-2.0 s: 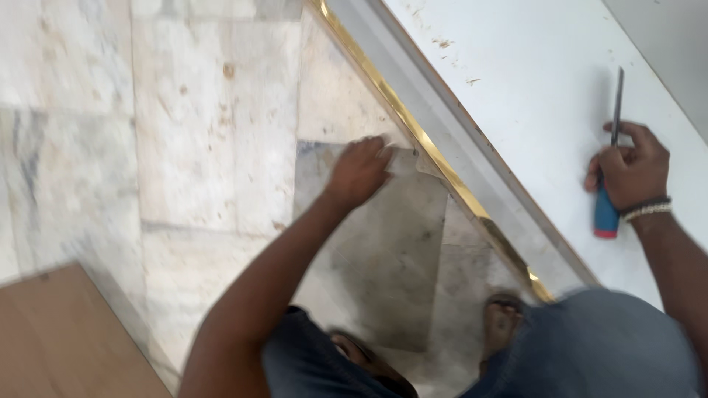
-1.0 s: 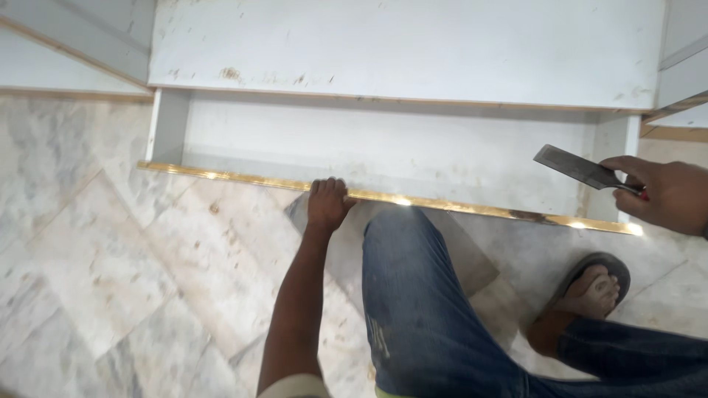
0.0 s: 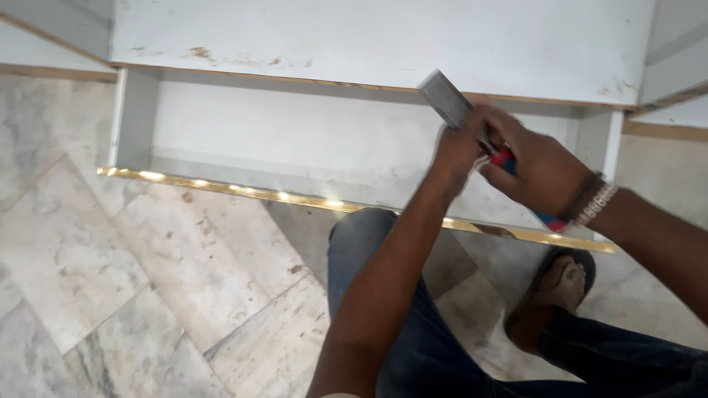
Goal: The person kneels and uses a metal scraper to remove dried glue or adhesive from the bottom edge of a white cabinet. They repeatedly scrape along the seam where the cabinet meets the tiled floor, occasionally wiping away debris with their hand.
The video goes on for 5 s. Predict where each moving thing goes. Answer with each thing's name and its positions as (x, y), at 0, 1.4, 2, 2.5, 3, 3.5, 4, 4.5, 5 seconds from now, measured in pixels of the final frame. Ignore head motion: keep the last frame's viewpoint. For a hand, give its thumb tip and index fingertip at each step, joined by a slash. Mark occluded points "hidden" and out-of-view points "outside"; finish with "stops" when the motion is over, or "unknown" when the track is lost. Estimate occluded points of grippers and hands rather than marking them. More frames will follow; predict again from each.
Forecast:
metal chisel with blue and red handle: (487, 146) (342, 156) (295, 186) (391, 194) (291, 293) (226, 298) (253, 309) (261, 322) (260, 316)
long white drawer with gold trim: (360, 149) (385, 160) (371, 138) (377, 153) (342, 141) (308, 132) (323, 145) (325, 169) (320, 166)
left hand: (481, 100)/(496, 123) (336, 120)/(352, 130) (300, 161)/(316, 170) (397, 182)/(403, 192) (294, 258)/(307, 277) (244, 267)/(247, 286) (273, 277)/(275, 299) (281, 288)/(283, 308) (279, 281)/(283, 299)
right hand: (487, 173)/(489, 109) (400, 222)/(402, 202) (362, 183)/(368, 171) (379, 208)/(376, 194) (333, 222)/(339, 186) (313, 166)/(313, 163) (313, 174)/(311, 167) (305, 212)/(303, 203) (328, 222)/(329, 225)

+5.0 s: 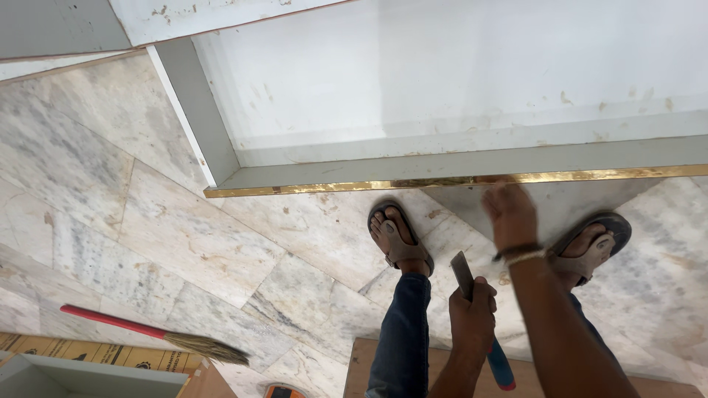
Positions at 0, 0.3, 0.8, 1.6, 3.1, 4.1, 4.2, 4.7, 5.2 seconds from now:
metal chisel with blue and red handle: (481, 321) (466, 308) (469, 301) outside outside outside outside outside outside
long white drawer with gold trim: (465, 105) (459, 85) outside stops
left hand: (481, 276)/(495, 296) (468, 267)/(481, 287) (469, 258)/(482, 278) outside/(536, 396) outside outside outside outside outside
right hand: (504, 184)/(501, 185) (521, 145)/(512, 146) (531, 107)/(511, 103) outside outside outside outside outside outside

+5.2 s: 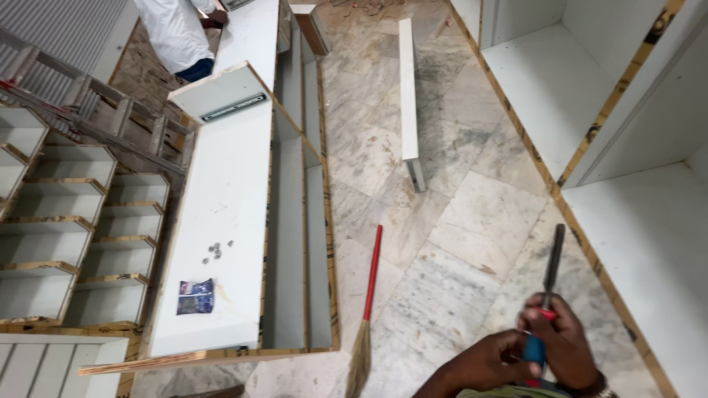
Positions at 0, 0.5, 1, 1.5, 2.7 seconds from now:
metal chisel with blue and red handle: (547, 301) (617, 260) (620, 259) (580, 321) outside
left hand: (532, 363)/(533, 356) (589, 276)/(588, 297) (625, 219)/(627, 228) (583, 270)/(582, 290) outside
right hand: (534, 311)/(528, 304) (617, 260)/(594, 265) (604, 265)/(590, 273) (581, 320)/(562, 342) outside

